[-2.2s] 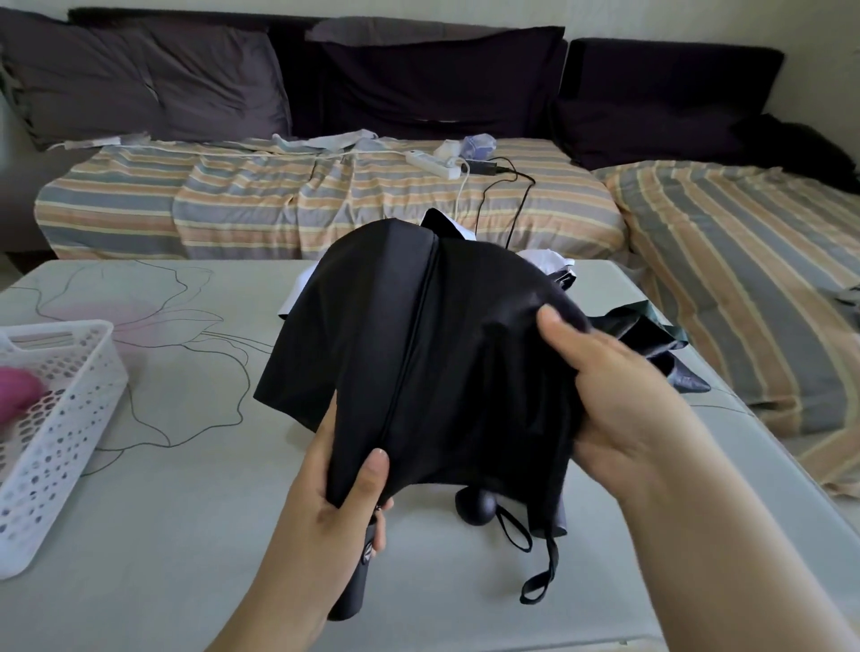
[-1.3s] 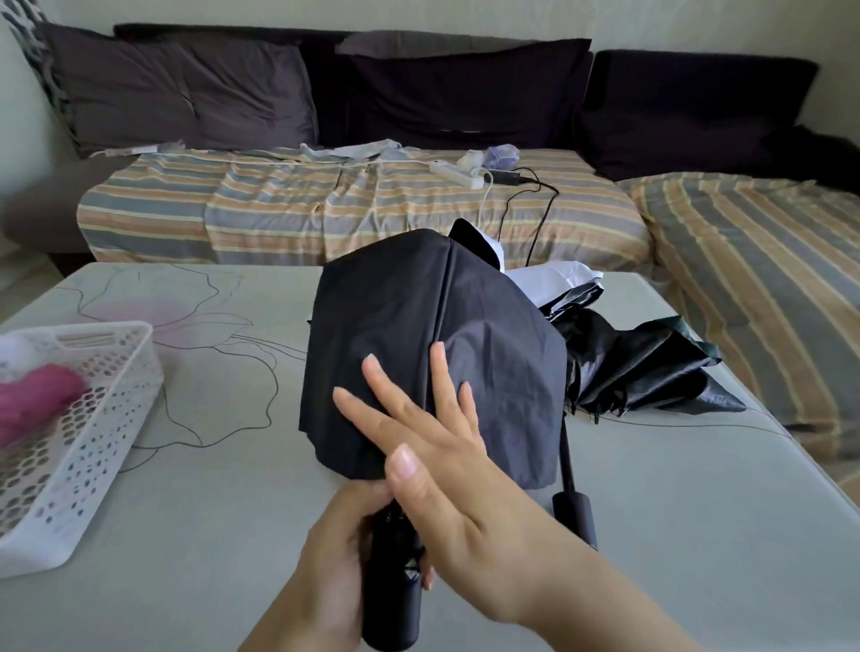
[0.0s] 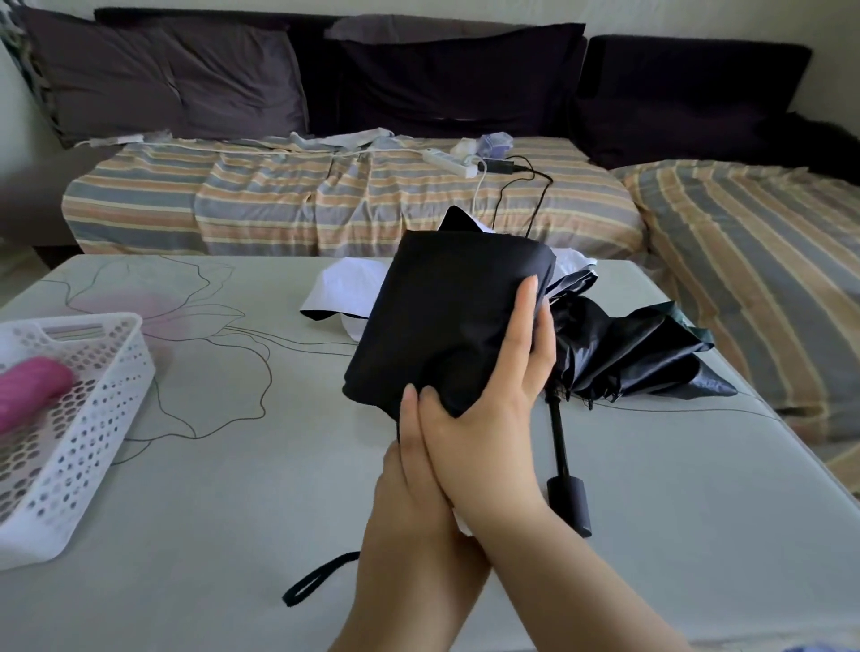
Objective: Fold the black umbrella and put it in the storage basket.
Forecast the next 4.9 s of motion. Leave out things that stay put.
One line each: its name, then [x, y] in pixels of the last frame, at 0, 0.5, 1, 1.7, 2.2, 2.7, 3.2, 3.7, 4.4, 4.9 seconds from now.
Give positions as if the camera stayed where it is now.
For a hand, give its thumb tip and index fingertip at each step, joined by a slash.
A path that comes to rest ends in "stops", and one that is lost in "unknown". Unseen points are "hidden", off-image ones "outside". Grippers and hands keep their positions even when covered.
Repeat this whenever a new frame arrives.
black folding umbrella with push-button handle: [441, 356] [415, 382] [428, 387] [457, 411] [442, 383] [441, 385] [445, 380] [428, 372] [421, 367] [400, 342]
right hand: [420, 389]/[526, 284] [478, 364]/[510, 303] [553, 340]/[545, 336] [562, 351]/[538, 376] [567, 339]/[576, 280] [555, 372]/[533, 361] [597, 329]/[608, 271] [542, 354]/[553, 337] [552, 306]/[554, 284] [557, 331]/[562, 269]

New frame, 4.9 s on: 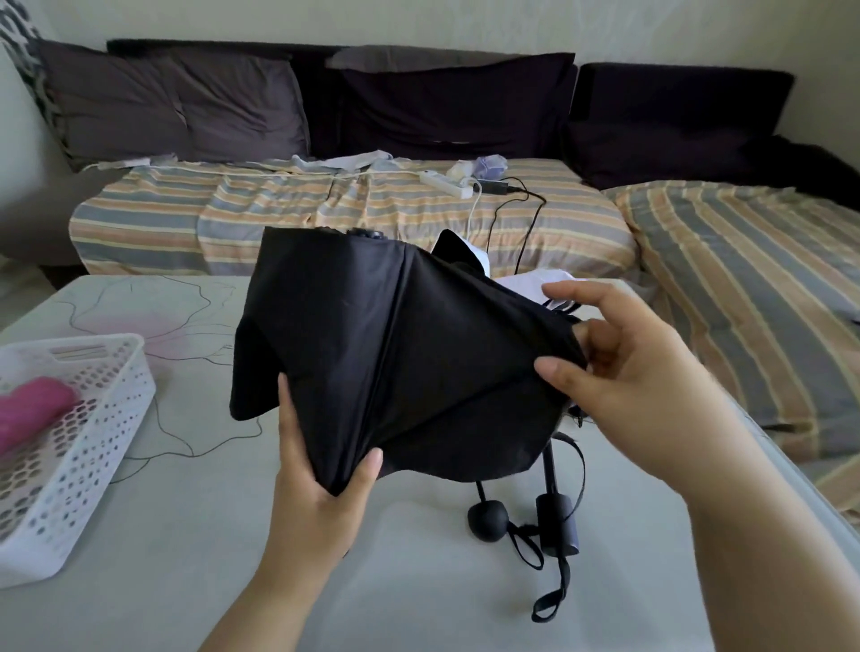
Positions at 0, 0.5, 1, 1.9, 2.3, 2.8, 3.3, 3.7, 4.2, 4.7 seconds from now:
black folding umbrella with push-button handle: [387, 366] [392, 368] [364, 371] [375, 372] [370, 372] [384, 376] [395, 376] [388, 378] [387, 421] [375, 427]
left hand: [388, 450]/[294, 364] [381, 440]/[290, 378] [366, 437]/[277, 365] [376, 432]/[286, 366] [368, 433]/[282, 366] [387, 446]/[307, 375] [380, 445]/[307, 369] [383, 444]/[350, 381] [345, 411]/[439, 462] [439, 499]/[408, 535]
right hand: [534, 355]/[535, 298] [515, 336]/[521, 348] [498, 373]/[505, 387] [511, 339]/[517, 299] [511, 342]/[494, 361] [482, 350]/[582, 380] [523, 331]/[504, 337] [548, 320]/[461, 323] [389, 404]/[350, 341] [408, 389]/[411, 327]

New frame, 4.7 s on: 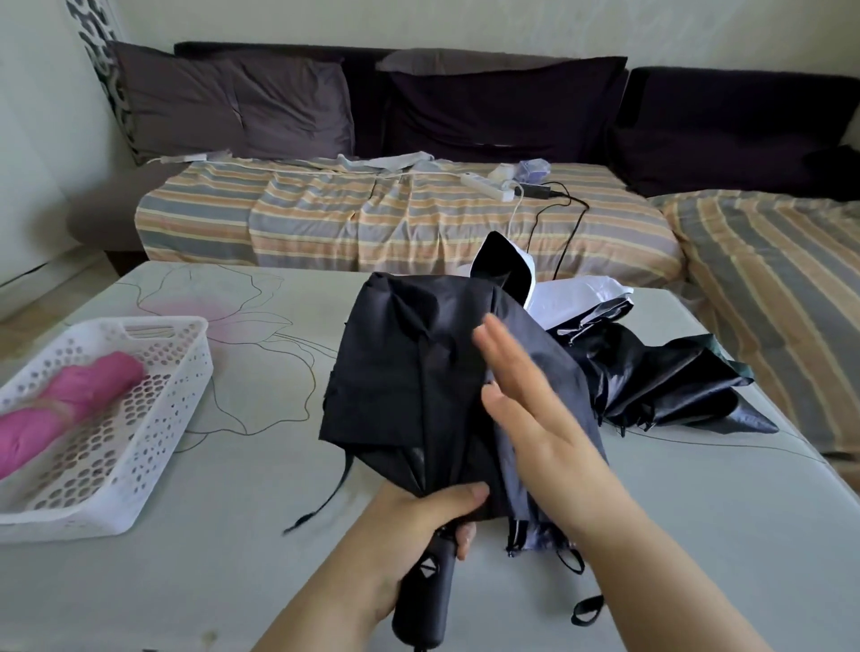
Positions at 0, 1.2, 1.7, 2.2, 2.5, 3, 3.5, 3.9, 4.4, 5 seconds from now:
black folding umbrella with push-button handle: [437, 417] [425, 410] [425, 409] [437, 406] [431, 414] [459, 420] [479, 421] [469, 414] [469, 417] [471, 423]
left hand: [496, 491]/[465, 523] [427, 473]/[414, 413] [411, 446]/[401, 368] [417, 449]/[422, 393] [449, 472]/[454, 408] [461, 482]/[451, 518] [465, 500]/[451, 520] [445, 484]/[441, 495] [454, 492]/[442, 525] [457, 500]/[448, 520]
right hand: [470, 382]/[475, 323] [588, 403]/[566, 333] [584, 408]/[525, 338] [581, 396]/[569, 301] [503, 337]/[503, 255] [525, 317]/[529, 274] [481, 280]/[494, 281] [466, 251]/[476, 263] [452, 238]/[458, 269] [463, 280]/[475, 294]

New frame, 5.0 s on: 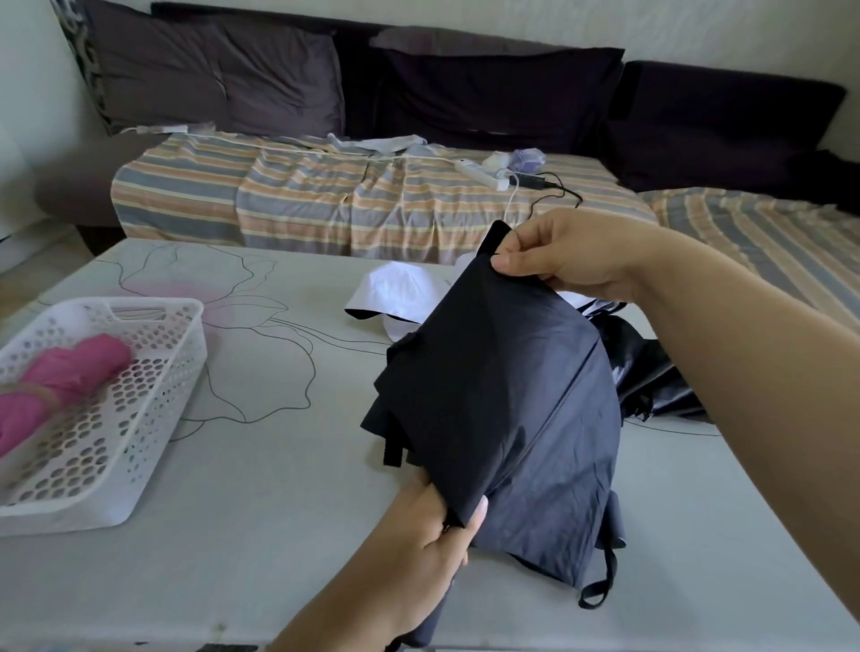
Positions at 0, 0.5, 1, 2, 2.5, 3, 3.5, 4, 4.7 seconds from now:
black folding umbrella with push-button handle: [494, 414] [513, 420] [455, 402] [513, 418] [524, 408] [484, 415] [518, 438] [501, 425] [504, 436]
left hand: [480, 490]/[474, 511] [492, 489]/[476, 530] [477, 439]/[466, 423] [420, 426]/[393, 419] [526, 480]/[490, 393] [496, 469]/[474, 452] [518, 472]/[483, 460] [479, 440]/[464, 452] [487, 460]/[478, 442]
right hand: [487, 269]/[499, 284] [464, 247]/[477, 235] [470, 399]/[509, 347] [514, 392]/[550, 364] [503, 376]/[543, 355] [578, 376]/[589, 367] [646, 339]/[627, 368] [620, 368]/[577, 381] [613, 338]/[577, 352]

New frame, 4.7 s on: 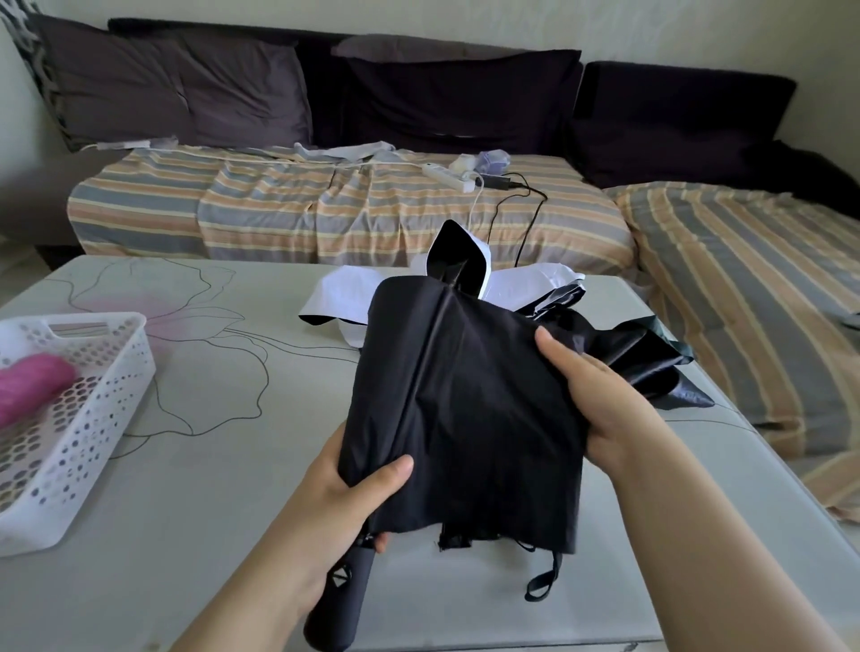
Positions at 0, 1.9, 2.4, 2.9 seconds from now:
black folding umbrella with push-button handle: [430, 430] [416, 430] [398, 437] [413, 428]
right hand: [534, 327]/[504, 344] [423, 341]/[436, 296] [380, 400]/[423, 342] [423, 387]/[456, 355]

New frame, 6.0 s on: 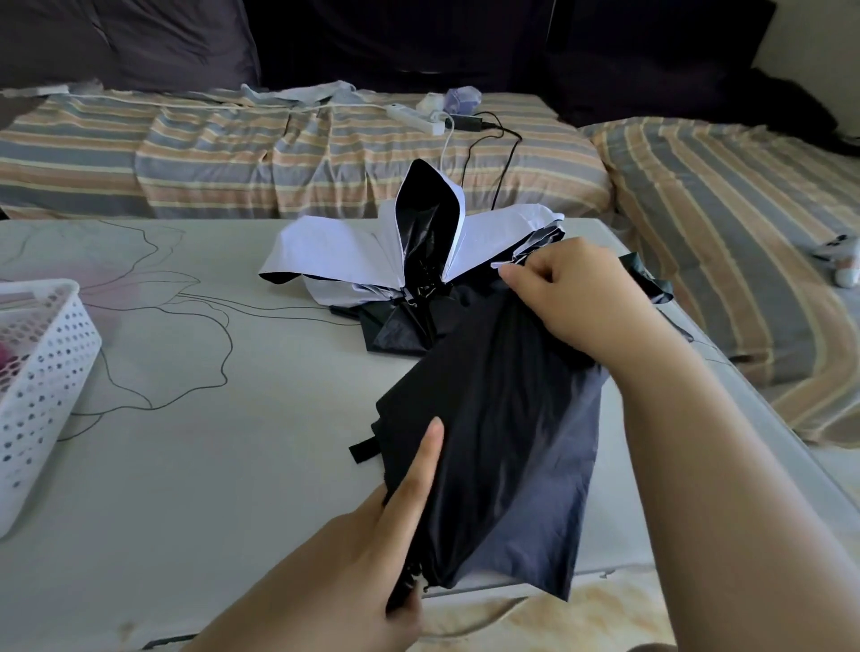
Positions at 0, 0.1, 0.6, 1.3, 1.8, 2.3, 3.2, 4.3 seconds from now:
black folding umbrella with push-button handle: [484, 444] [477, 442] [401, 350] [423, 321] [424, 384] [363, 384] [285, 431] [301, 462]
left hand: [458, 533]/[429, 437] [427, 529]/[406, 420] [409, 479]/[394, 352] [428, 389]/[432, 443] [389, 450]/[349, 484] [350, 444]/[361, 451] [252, 470]/[245, 447] [261, 466]/[238, 478]
right hand: [502, 265]/[554, 294] [495, 268]/[537, 299] [393, 323]/[441, 351] [413, 327]/[421, 311] [495, 326]/[490, 316] [443, 354]/[428, 312] [375, 423]/[371, 405] [366, 457]/[376, 436]

